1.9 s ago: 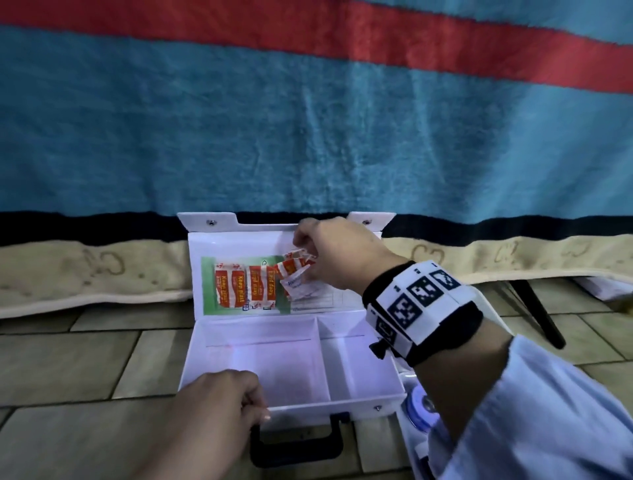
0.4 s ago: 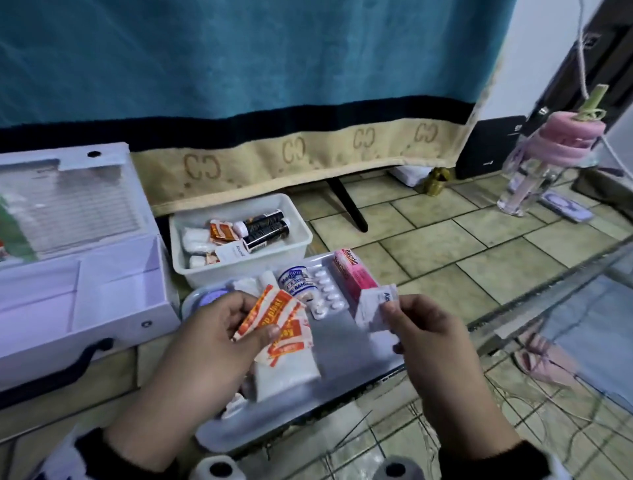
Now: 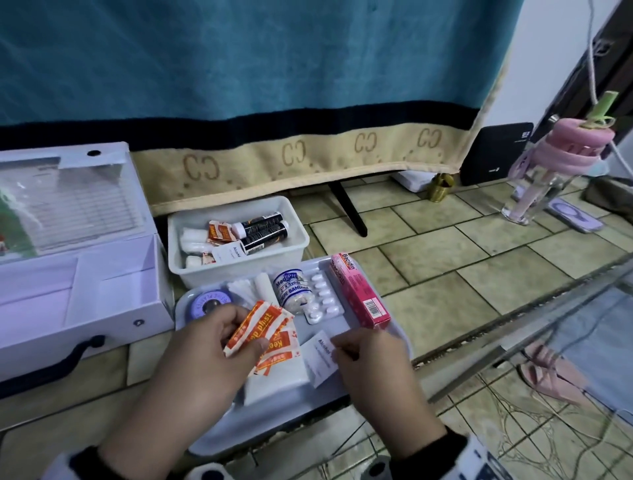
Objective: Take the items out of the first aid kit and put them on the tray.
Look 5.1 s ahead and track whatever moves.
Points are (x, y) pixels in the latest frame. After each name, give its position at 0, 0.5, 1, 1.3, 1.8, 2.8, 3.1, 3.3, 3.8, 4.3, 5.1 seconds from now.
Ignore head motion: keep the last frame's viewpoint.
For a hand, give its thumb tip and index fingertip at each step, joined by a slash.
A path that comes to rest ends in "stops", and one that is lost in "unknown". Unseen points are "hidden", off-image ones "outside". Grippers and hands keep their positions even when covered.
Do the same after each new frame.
white first aid kit case: (64, 269) (64, 269) (64, 269) (64, 269) (64, 269) (64, 269) (64, 269) (64, 269) (64, 269) (50, 273) (25, 269)
bunch of orange plasters: (261, 332) (280, 322) (301, 317) (305, 314) (300, 320) (345, 334) (362, 339) (349, 343) stops
single orange plaster: (277, 353) (296, 342) (316, 339) (327, 339) (359, 350) (361, 358) (361, 358) (361, 358) hidden hidden hidden
left hand: (269, 336)/(263, 335) (283, 324)/(281, 322) (304, 324)/(306, 321) (308, 321)/(307, 320) (300, 321)/(302, 317) (343, 339)/(345, 328) (305, 328)/(306, 319) (251, 336)/(249, 334) outside outside outside
right hand: (337, 350)/(338, 357) (354, 325)/(346, 313) (325, 330)/(330, 341) (347, 332)/(347, 341) (375, 332)/(385, 339) (355, 331)/(356, 331) (374, 333)/(389, 337) (362, 325)/(382, 327) (10, 264)/(17, 248) outside outside

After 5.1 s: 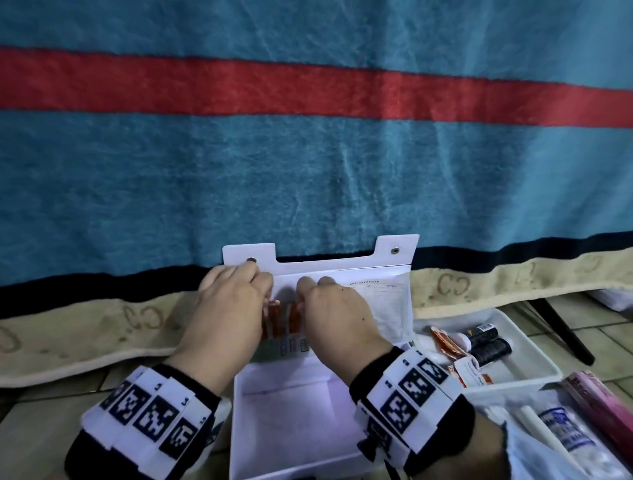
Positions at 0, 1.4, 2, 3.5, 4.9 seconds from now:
white first aid kit case: (318, 364) (459, 379) (459, 379) (329, 366) (326, 366)
bunch of orange plasters: (284, 320) (585, 409) outside hidden outside
green first aid guide booklet: (283, 338) hidden hidden (294, 328) (519, 354)
white printed paper sheet: (381, 307) hidden hidden (353, 316) outside
left hand: (254, 316)/(265, 314) (612, 421)/(617, 408) outside (285, 295)/(285, 299) (530, 371)/(537, 366)
right hand: (308, 298)/(298, 287) outside outside (349, 288)/(345, 279) outside

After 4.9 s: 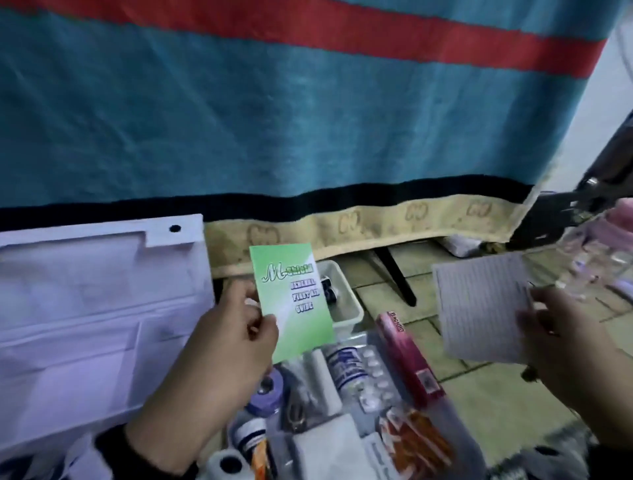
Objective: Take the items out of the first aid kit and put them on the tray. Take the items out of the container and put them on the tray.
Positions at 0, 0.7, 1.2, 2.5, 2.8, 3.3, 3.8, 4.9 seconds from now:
green first aid guide booklet: (293, 300) (359, 340) (450, 329) (432, 368) stops
white printed paper sheet: (485, 309) (411, 352) (448, 377) stops
black and orange tablet tube: (329, 294) (329, 294) (329, 294) (329, 294) (329, 294) (303, 310) (313, 416) (294, 469)
left hand: (275, 314)/(273, 308) (316, 365)/(320, 350) (392, 346)/(396, 329) (228, 406)/(204, 377) stops
right hand: (518, 303)/(510, 294) (437, 351)/(432, 341) (423, 332)/(422, 339) (391, 300)/(400, 293) (332, 299)/(325, 293) (310, 308)/(303, 299) (310, 433)/(314, 402) (320, 289)/(306, 275)

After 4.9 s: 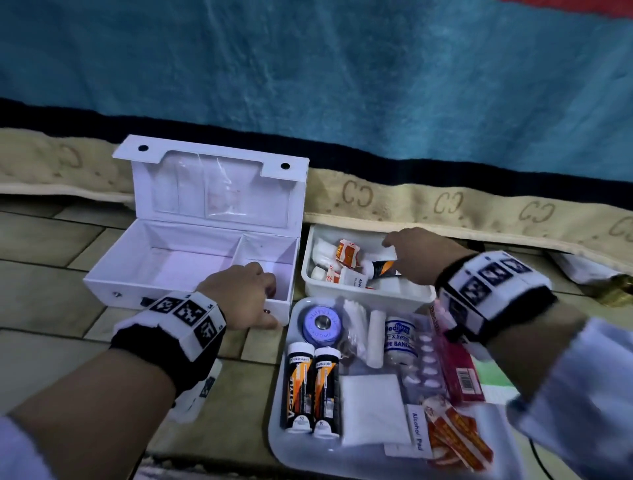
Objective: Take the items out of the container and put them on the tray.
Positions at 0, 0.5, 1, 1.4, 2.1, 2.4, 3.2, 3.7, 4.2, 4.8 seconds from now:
black and orange tablet tube: (382, 268) (386, 229) (309, 332) (317, 335) stops
white alcohol pad sachet: (352, 279) (352, 279) (352, 279) (352, 279) (351, 277) (350, 276) (459, 362) (421, 417) stops
left hand: (285, 325)/(273, 295) (284, 324)/(273, 295) (282, 319)/(273, 295) (271, 317)/(272, 294) (291, 321)/(274, 297) (285, 320)/(274, 294) (282, 327)/(273, 295) (279, 325)/(274, 294) stops
right hand: (395, 259)/(385, 242) (383, 236)/(389, 244) (321, 332)/(308, 306) (355, 269)/(356, 260) (358, 279)/(349, 280) (359, 280)/(355, 275) (472, 363)/(477, 364) (422, 430)/(431, 421) (418, 305)/(415, 298) (355, 271)/(362, 274)

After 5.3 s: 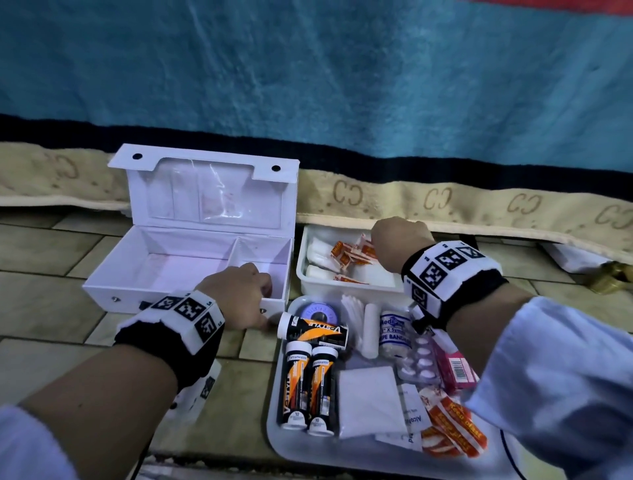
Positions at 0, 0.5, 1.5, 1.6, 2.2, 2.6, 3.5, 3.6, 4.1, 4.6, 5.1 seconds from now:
small white gauze roll: (320, 273) (316, 274) (360, 308) stops
clear packet of white cotton: (321, 253) (321, 253) (321, 253) (320, 252) (342, 215) (395, 359) (369, 392) stops
silver blister pack of white pills: hidden hidden (330, 268) (330, 268) (330, 268) (330, 268) (330, 268) (330, 268) (321, 265) (324, 265) (439, 265)
right hand: (388, 244)/(384, 249) (324, 272)/(320, 275) (342, 256)/(353, 259) (333, 260)/(326, 263) (353, 236)/(339, 205) (419, 428)/(396, 405) (377, 361)/(348, 357) (369, 284)/(352, 280) (326, 263)/(327, 263) (329, 261)/(322, 256) (453, 257)/(474, 280)

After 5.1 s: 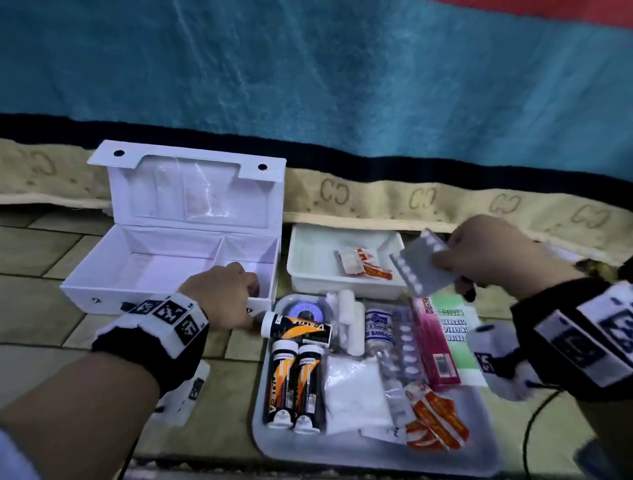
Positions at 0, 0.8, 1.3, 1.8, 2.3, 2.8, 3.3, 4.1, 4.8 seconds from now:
silver blister pack of white pills: (423, 263) (411, 340) stops
single orange plaster: (352, 261) (352, 261) (352, 252) (352, 245) (458, 364) (443, 413) (435, 413) stops
single orange plaster: (377, 271) (377, 271) (377, 271) (377, 271) (377, 271) (377, 271) (345, 266) (395, 241) (442, 402)
right hand: (437, 256)/(457, 277) (391, 272)/(406, 278) (350, 269)/(348, 268) (375, 235)/(370, 234) (457, 364)/(449, 365) (428, 387)/(449, 388) (348, 268)/(348, 263) (384, 234)/(388, 226) (423, 371)/(430, 370)

